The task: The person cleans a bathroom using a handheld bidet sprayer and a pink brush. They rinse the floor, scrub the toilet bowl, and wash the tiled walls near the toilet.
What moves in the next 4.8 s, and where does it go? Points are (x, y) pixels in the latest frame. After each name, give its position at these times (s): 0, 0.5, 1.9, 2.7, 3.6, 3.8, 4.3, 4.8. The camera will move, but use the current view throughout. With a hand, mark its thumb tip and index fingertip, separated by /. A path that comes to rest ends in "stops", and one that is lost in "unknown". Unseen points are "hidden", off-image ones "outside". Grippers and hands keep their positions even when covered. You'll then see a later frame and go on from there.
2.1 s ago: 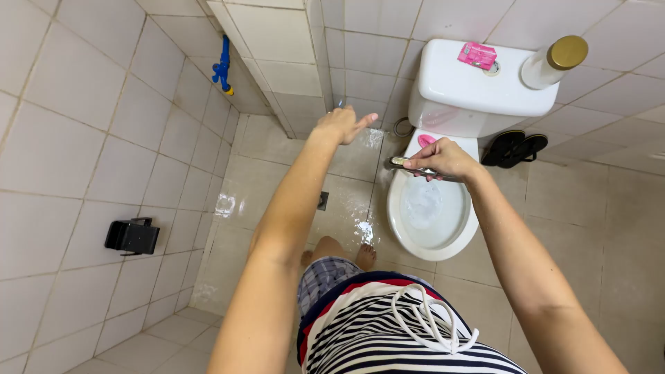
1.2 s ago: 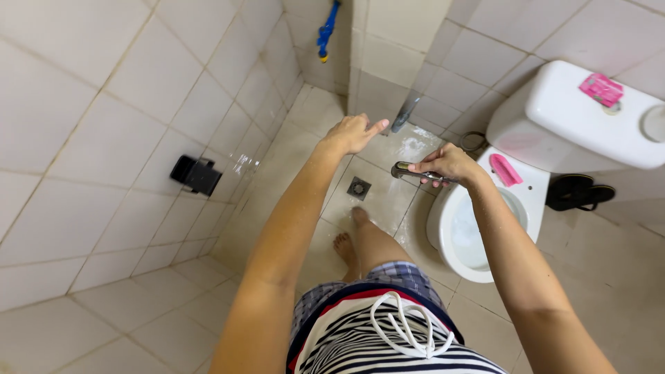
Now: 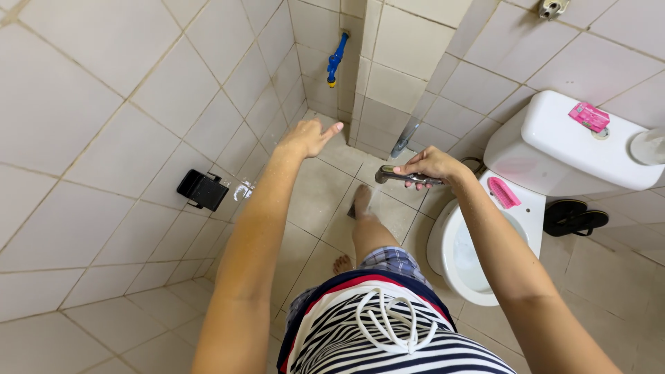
chrome handheld bidet sprayer: (403, 176) (410, 169) (383, 149) (529, 154) (508, 252) (527, 256) (556, 249) (557, 306)
left hand: (342, 124)/(317, 132) (354, 136)/(331, 145) (314, 130)/(293, 143) (412, 148)/(380, 151) (453, 265)/(418, 274) (461, 312)/(428, 317) (475, 348)/(439, 358) (494, 362)/(464, 373)
right hand: (396, 171)/(402, 176) (404, 164)/(407, 170) (378, 145)/(385, 154) (525, 141)/(521, 156) (516, 260)/(513, 259) (532, 264)/(526, 260) (560, 255)/(550, 252) (567, 312)/(554, 307)

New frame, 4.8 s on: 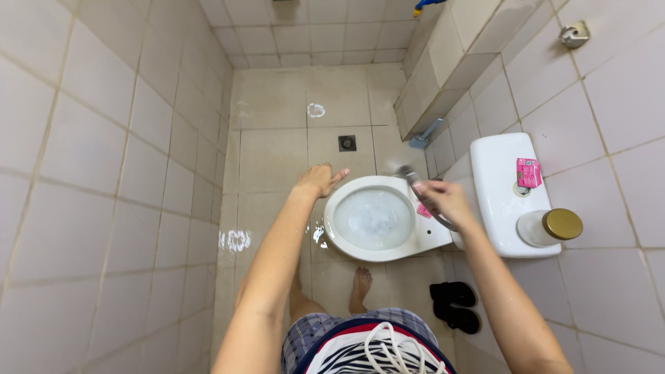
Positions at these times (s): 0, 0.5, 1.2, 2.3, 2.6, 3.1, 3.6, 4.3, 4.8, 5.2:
chrome handheld bidet sprayer: (418, 184) (338, 282) (343, 265) (418, 179) (416, 137) (400, 114) (350, 102) (302, 91) (289, 70) (324, 72)
left hand: (347, 170)/(327, 175) (311, 220)/(307, 212) (299, 273)/(292, 266) (363, 202)/(355, 196) (359, 203)/(351, 197) (339, 206)/(330, 199) (292, 196)/(289, 187) (231, 144)/(234, 136) (241, 73)/(245, 69) (300, 40)/(305, 32)
right hand: (418, 186)/(416, 189) (339, 296)/(343, 281) (341, 282)/(346, 262) (420, 181)/(423, 186) (421, 138)/(418, 149) (402, 113)/(398, 120) (357, 96)/(347, 111) (307, 84)/(306, 100) (288, 64)/(299, 81) (325, 65)/(327, 77)

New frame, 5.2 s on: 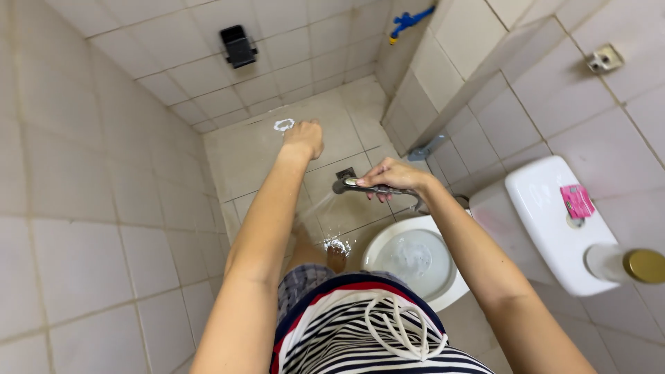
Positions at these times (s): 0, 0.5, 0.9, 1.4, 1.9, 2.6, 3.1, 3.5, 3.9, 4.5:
chrome handheld bidet sprayer: (359, 186) (410, 174) (419, 171) (427, 149) (410, 149) (403, 187) (590, 322) (617, 240) (411, 223) (447, 292)
left hand: (312, 142)/(312, 129) (371, 126)/(372, 112) (376, 124)/(377, 110) (365, 139)/(364, 135) (406, 94)/(413, 94) (421, 211)/(419, 190) (592, 354)/(566, 328) (640, 263)/(622, 240) (438, 223)/(407, 215) (399, 319)/(405, 318)
right hand: (359, 180)/(362, 189) (416, 168)/(413, 178) (419, 167)/(422, 181) (438, 149)/(431, 163) (411, 170)/(415, 147) (411, 210)/(420, 182) (591, 124)/(577, 146) (610, 121)/(602, 157) (431, 213)/(388, 231) (458, 300)/(433, 295)

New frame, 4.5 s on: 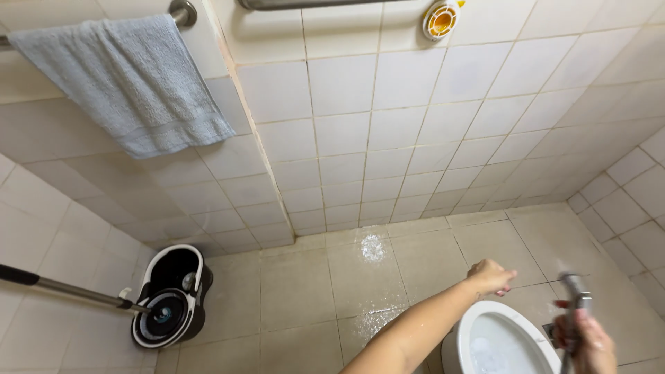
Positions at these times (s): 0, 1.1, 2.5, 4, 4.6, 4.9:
chrome handheld bidet sprayer: (578, 303) outside (575, 330) outside outside (589, 373)
left hand: (516, 273)/(508, 285) (448, 311)/(436, 300) (398, 313)/(401, 307) outside outside (591, 366)/outside
right hand: (584, 306)/(558, 300) outside (601, 346)/(551, 332) outside outside outside

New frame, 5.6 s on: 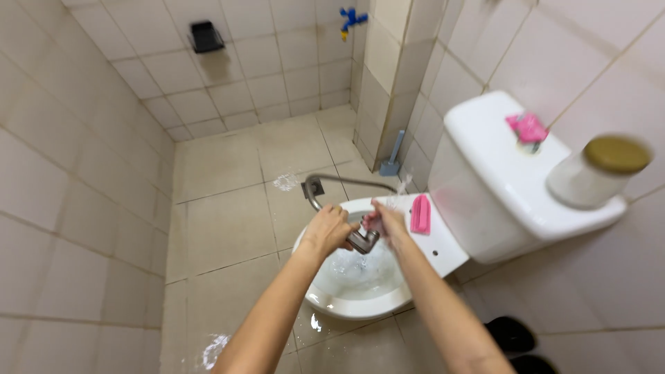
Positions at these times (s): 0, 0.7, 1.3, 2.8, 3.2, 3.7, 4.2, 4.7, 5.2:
chrome handheld bidet sprayer: (359, 241) (315, 255) (340, 255) (287, 255) (297, 253) (416, 301) (424, 303) (465, 341) (448, 358)
pink scrub brush: (420, 214) (324, 225) (381, 217) (302, 255) (329, 314) (438, 234) (451, 258) (493, 303) (451, 336)
left hand: (349, 252)/(352, 231) (313, 260)/(305, 256) (342, 264)/(335, 255) (275, 258)/(280, 266) (288, 257)/(292, 263) (419, 315)/(404, 287) (427, 308)/(410, 292) (475, 348)/(453, 326) (452, 370)/(428, 344)
right hand: (374, 201)/(373, 212) (329, 223)/(341, 208) (387, 215)/(391, 198) (311, 237)/(320, 223) (344, 305)/(352, 286) (461, 227)/(464, 216) (461, 250)/(476, 243) (486, 286)/(503, 291) (437, 317)/(446, 317)

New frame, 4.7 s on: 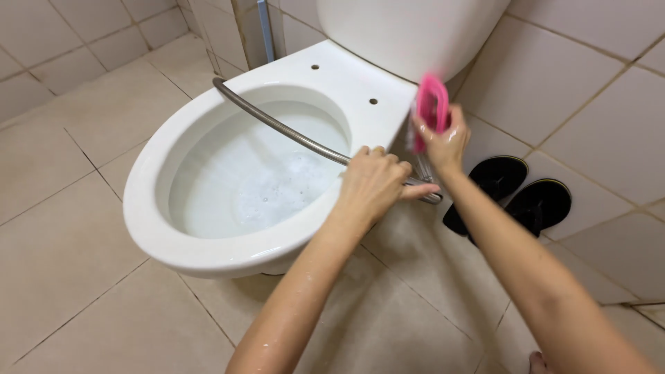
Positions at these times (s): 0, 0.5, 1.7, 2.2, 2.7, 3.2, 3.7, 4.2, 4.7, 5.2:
chrome handheld bidet sprayer: (419, 190) (408, 238) (265, 321) (394, 228) outside outside outside outside outside outside
pink scrub brush: (431, 108) (401, 217) outside stops
left hand: (436, 190)/(394, 181) (420, 250)/(375, 237) (269, 334)/(246, 344) (290, 293)/(271, 254) outside/(122, 365) outside outside outside outside outside
right hand: (413, 116)/(436, 114) (380, 213)/(390, 208) (284, 273)/(266, 288) (424, 202)/(379, 228) outside outside outside outside outside outside

